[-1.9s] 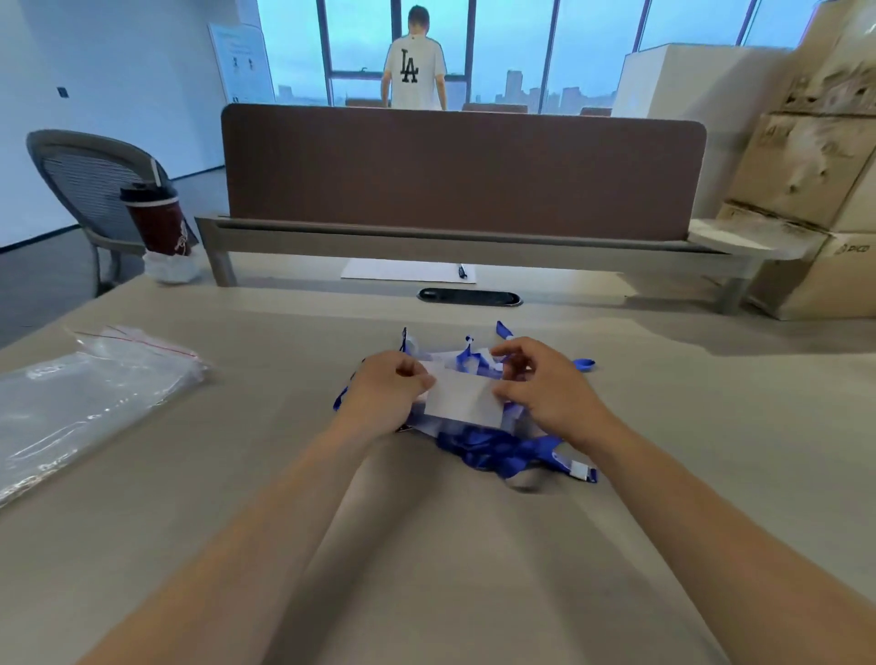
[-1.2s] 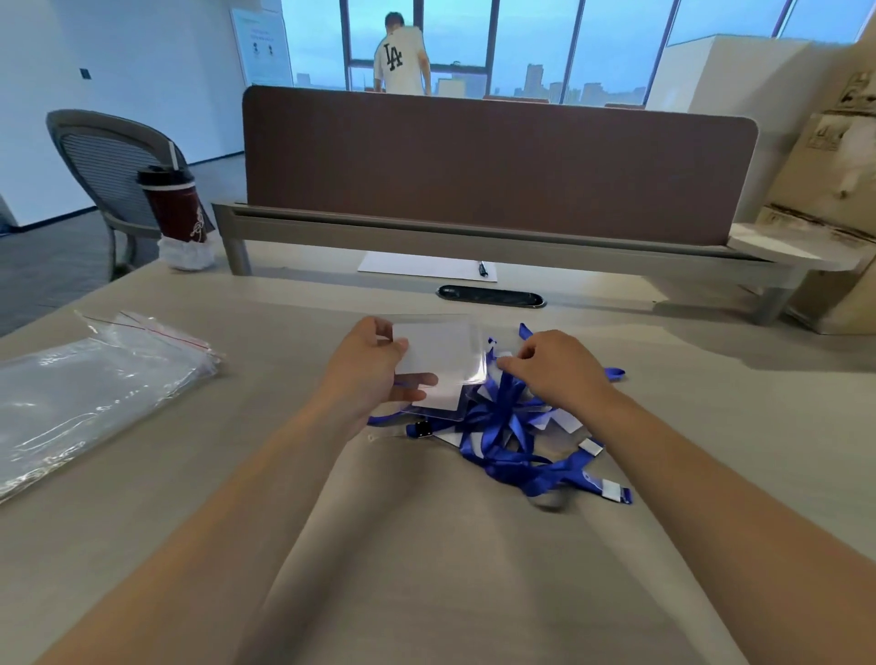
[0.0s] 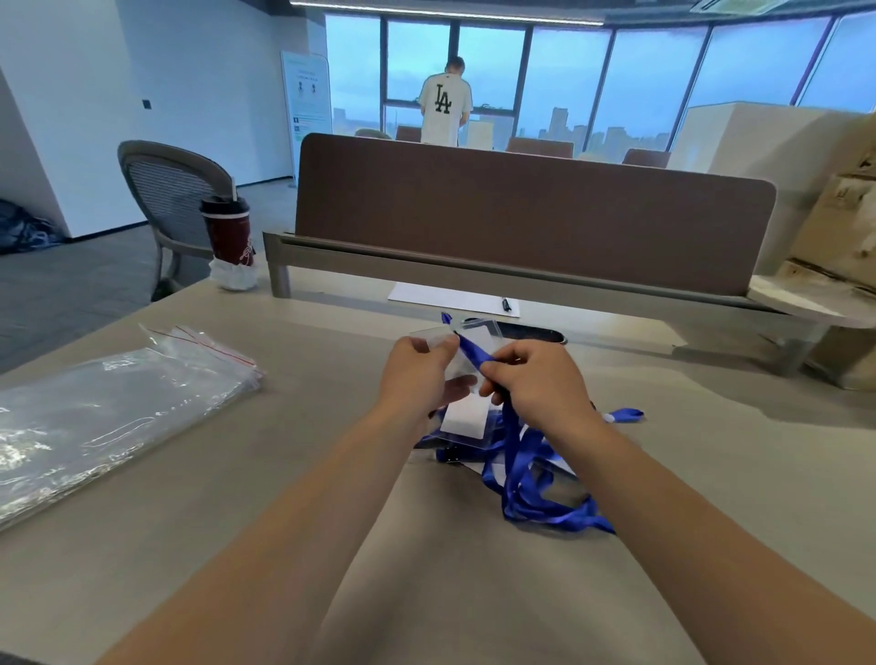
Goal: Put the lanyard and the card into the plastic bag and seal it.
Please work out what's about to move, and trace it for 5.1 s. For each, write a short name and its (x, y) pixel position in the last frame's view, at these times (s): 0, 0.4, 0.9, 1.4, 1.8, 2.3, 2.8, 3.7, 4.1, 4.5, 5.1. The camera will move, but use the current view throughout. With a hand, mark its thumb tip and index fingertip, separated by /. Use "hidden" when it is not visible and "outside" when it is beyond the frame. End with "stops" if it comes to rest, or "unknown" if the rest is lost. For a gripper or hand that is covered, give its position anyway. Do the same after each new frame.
white card in clear holder: (463, 350) (464, 348) (437, 308) (468, 430) (455, 404) (406, 325) (442, 358) (453, 425) (409, 433) (320, 441) (228, 401)
blue lanyard: (517, 459) (506, 459) (477, 418) (520, 428) (510, 405) (432, 356) (420, 361) (419, 413) (379, 423) (288, 431) (196, 388)
left hand: (454, 340)/(436, 338) (455, 353)/(432, 345) (415, 310)/(406, 302) (446, 398)/(442, 379) (434, 372)/(422, 357) (381, 316)/(366, 305) (407, 336)/(409, 335) (422, 398)/(426, 371) (396, 403)/(384, 374) (299, 408)/(286, 387) (188, 354)/(182, 355)
right hand: (486, 360)/(480, 371) (463, 373)/(466, 384) (473, 436)/(466, 431) (507, 377)/(496, 373) (490, 343)/(488, 329) (448, 373)/(440, 373) (453, 406)/(444, 404) (463, 368)/(453, 355) (396, 370)/(399, 389) (294, 381)/(290, 390) (212, 352)/(211, 361)

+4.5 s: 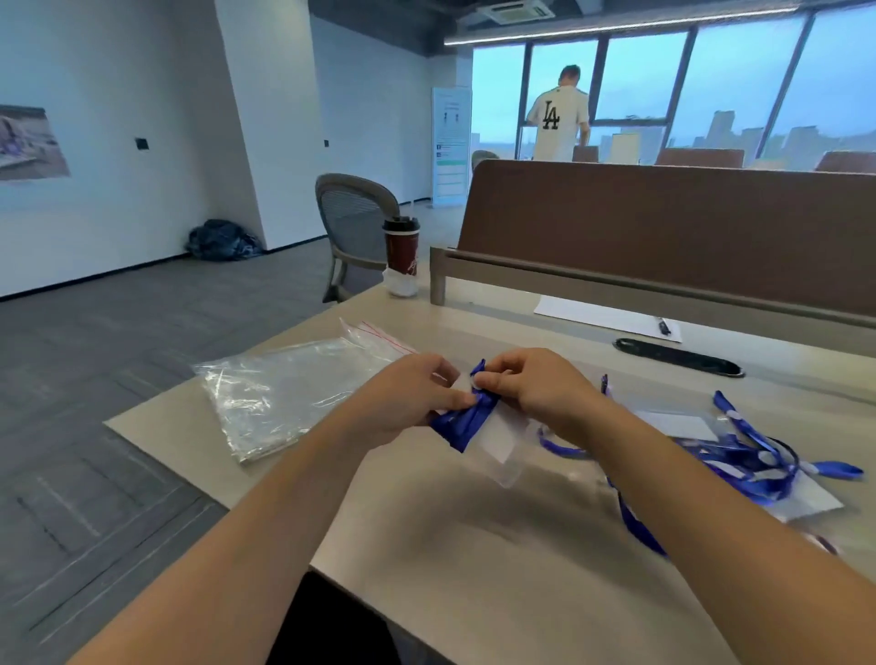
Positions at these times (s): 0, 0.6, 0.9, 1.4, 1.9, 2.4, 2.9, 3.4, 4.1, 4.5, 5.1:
white card in clear holder: (490, 429) (412, 385) (419, 362) (426, 371) (459, 363) (484, 395) (472, 385) (470, 393) (479, 404) (474, 405) (454, 414)
blue lanyard: (465, 415) (392, 371) (403, 350) (413, 359) (445, 350) (474, 384) (462, 375) (461, 386) (468, 387) (471, 383) (456, 387)
clear zip bag with red seal: (301, 391) (301, 391) (301, 391) (301, 400) (323, 408) (336, 451) (339, 456) (362, 448) (378, 439) (402, 440) (414, 431)
left hand: (474, 397)/(460, 379) (386, 342)/(381, 343) (357, 336)/(359, 340) (359, 372)/(363, 376) (377, 412)/(385, 414) (414, 405)/(395, 430) (417, 408)/(415, 427) (433, 400)/(433, 405) (439, 386)/(440, 388) (454, 387)/(453, 396) (442, 385)/(448, 383)
right hand: (474, 373)/(469, 380) (404, 342)/(401, 350) (415, 330)/(413, 339) (422, 335)/(420, 342) (457, 329)/(457, 335) (490, 360)/(490, 369) (480, 351)/(479, 361) (479, 362)/(483, 371) (480, 360)/(484, 369) (473, 357)/(475, 369) (485, 374)/(465, 363)

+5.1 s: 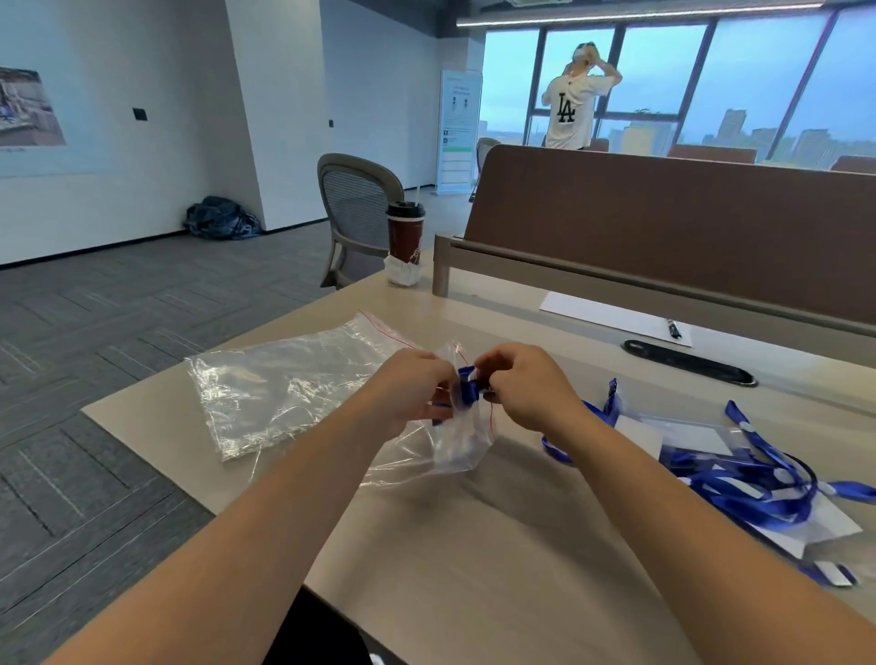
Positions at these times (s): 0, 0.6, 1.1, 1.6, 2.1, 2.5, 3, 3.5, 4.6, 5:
white card in clear holder: (463, 418) (445, 423) (448, 415) (444, 421) (431, 432) (450, 432) (478, 449) (479, 457) (470, 453) (471, 453)
blue lanyard: (467, 389) (458, 391) (461, 393) (461, 407) (451, 426) (457, 425) (484, 448) (482, 456) (467, 453) (466, 454)
clear zip bag with red seal: (418, 432) (412, 427) (421, 416) (421, 414) (421, 416) (446, 402) (470, 398) (457, 406) (449, 414) (448, 418)
left hand: (452, 387)/(458, 386) (439, 379)/(448, 378) (443, 373)/(451, 374) (459, 367)/(448, 372) (425, 371)/(431, 376) (425, 351)/(416, 348) (423, 332)/(423, 333) (414, 351)/(414, 349) (399, 341)/(402, 345) (402, 345)/(405, 348)
right hand: (499, 378)/(478, 364) (484, 373)/(464, 357) (481, 355)/(482, 358) (515, 344)/(503, 353) (526, 355)/(498, 330) (522, 337)/(523, 332) (545, 347)/(546, 342) (496, 356)/(503, 337) (409, 351)/(409, 351) (404, 349)/(407, 353)

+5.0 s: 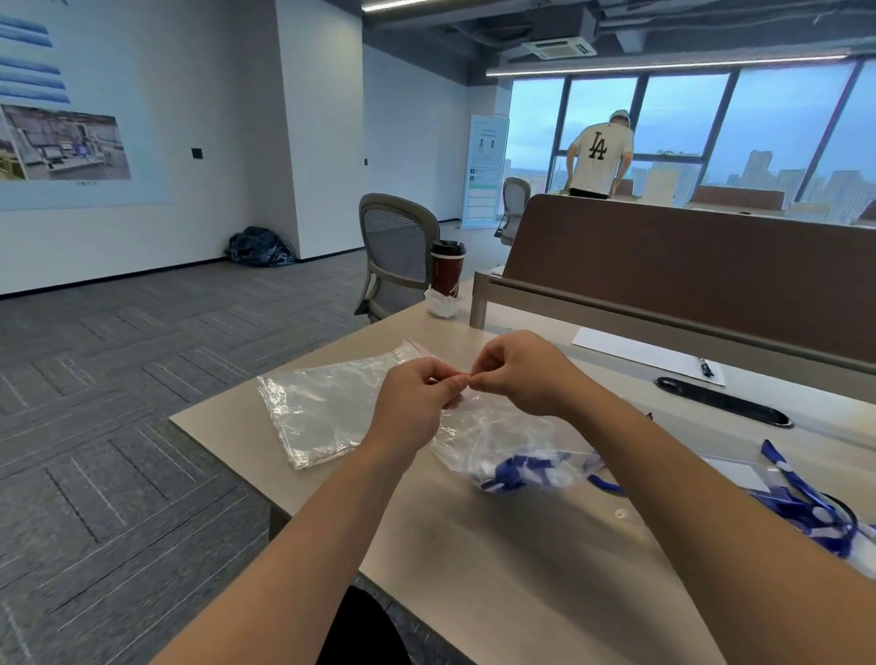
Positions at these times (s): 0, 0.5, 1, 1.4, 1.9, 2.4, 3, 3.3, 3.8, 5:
white card in clear holder: (524, 472) (523, 473) (527, 471) (528, 473) (516, 475) (515, 466) (524, 474) (525, 467) (529, 470) outside
blue lanyard: (520, 472) (518, 474) (523, 473) (523, 472) (515, 473) (512, 463) (518, 475) (517, 471) (521, 469) outside
clear zip bag with red seal: (504, 439) (508, 440) (512, 447) (514, 448) (513, 451) (511, 442) (524, 455) (529, 451) (532, 448) outside
left hand: (463, 371)/(466, 375) (458, 374)/(462, 380) (492, 389)/(489, 388) (496, 389)/(494, 388) (503, 396)/(494, 367) (515, 393)/(520, 397) (567, 410)/(558, 407) (564, 403)/(561, 405) (569, 405)/(562, 398) outside
right hand: (466, 375)/(467, 379) (509, 390)/(508, 392) (507, 395)/(506, 396) (501, 394)/(501, 396) (537, 410)/(535, 411) (548, 400)/(550, 400) (573, 414)/(573, 414) (602, 408)/(600, 414) (608, 405)/(601, 414) outside

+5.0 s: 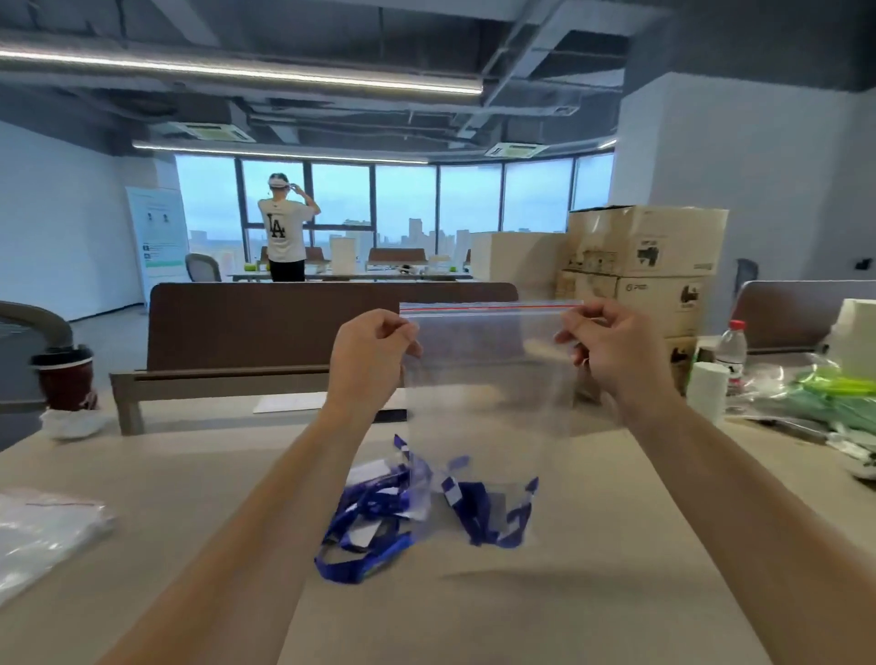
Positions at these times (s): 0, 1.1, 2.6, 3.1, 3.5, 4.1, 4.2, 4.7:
white card in clear holder: (482, 510) (585, 528) (552, 514) stops
blue lanyard: (482, 513) (612, 515) (521, 492) stops
clear zip bag with red seal: (487, 418) (600, 469) (507, 472) stops
white card in clear holder: (367, 476) (367, 476) (343, 494) (338, 486) (312, 466) (296, 468) (292, 465) (331, 463)
blue lanyard: hidden hidden (374, 547) (374, 547) (374, 547) (357, 543) (345, 526) (328, 490)
left hand: (408, 322)/(416, 335) (546, 427)/(529, 405) (346, 485)/(336, 476) (343, 494)/(327, 473) (297, 465)/(296, 436) (273, 473)/(280, 444) (272, 464)/(274, 441) (303, 440)/(313, 431)
right hand: (567, 309)/(564, 318) (620, 422)/(628, 408) (372, 461)/(376, 453) (365, 462)/(366, 457) (365, 484)/(354, 475) (353, 490)/(350, 491) (351, 468)/(345, 473) (323, 415)/(315, 416)

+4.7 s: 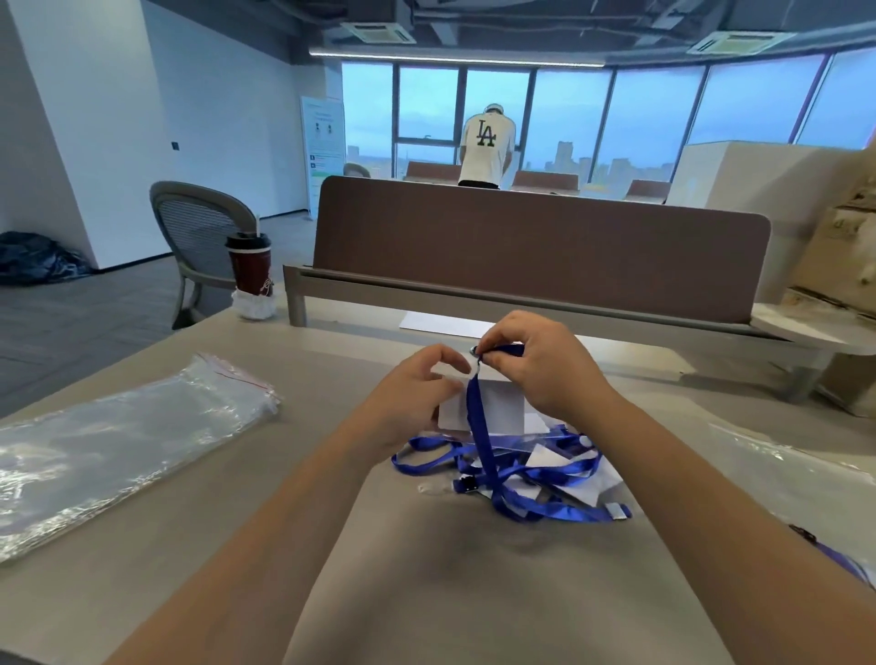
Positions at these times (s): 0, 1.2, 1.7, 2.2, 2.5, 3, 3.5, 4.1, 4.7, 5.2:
white card in clear holder: (482, 407) (438, 346) (457, 472) (423, 386) (428, 373) (443, 437) (456, 429) (419, 432) (281, 419) (289, 403)
blue lanyard: (486, 446) (463, 401) (461, 410) (413, 383) (422, 376) (433, 418) (441, 413) (409, 422) (266, 410) (270, 388)
left hand: (456, 374)/(471, 367) (420, 327)/(412, 313) (450, 427)/(455, 401) (404, 358)/(396, 349) (408, 351)/(411, 337) (430, 402)/(442, 380) (435, 405)/(441, 383) (408, 410)/(398, 381) (260, 406)/(238, 375) (237, 417)/(227, 394)
right hand: (484, 350)/(473, 348) (469, 419)/(466, 432) (492, 379)/(486, 380) (438, 426)/(432, 431) (451, 443)/(441, 446) (479, 423)/(458, 438) (453, 388)/(447, 403) (410, 396)/(413, 397) (268, 384)/(272, 383) (276, 367)/(279, 364)

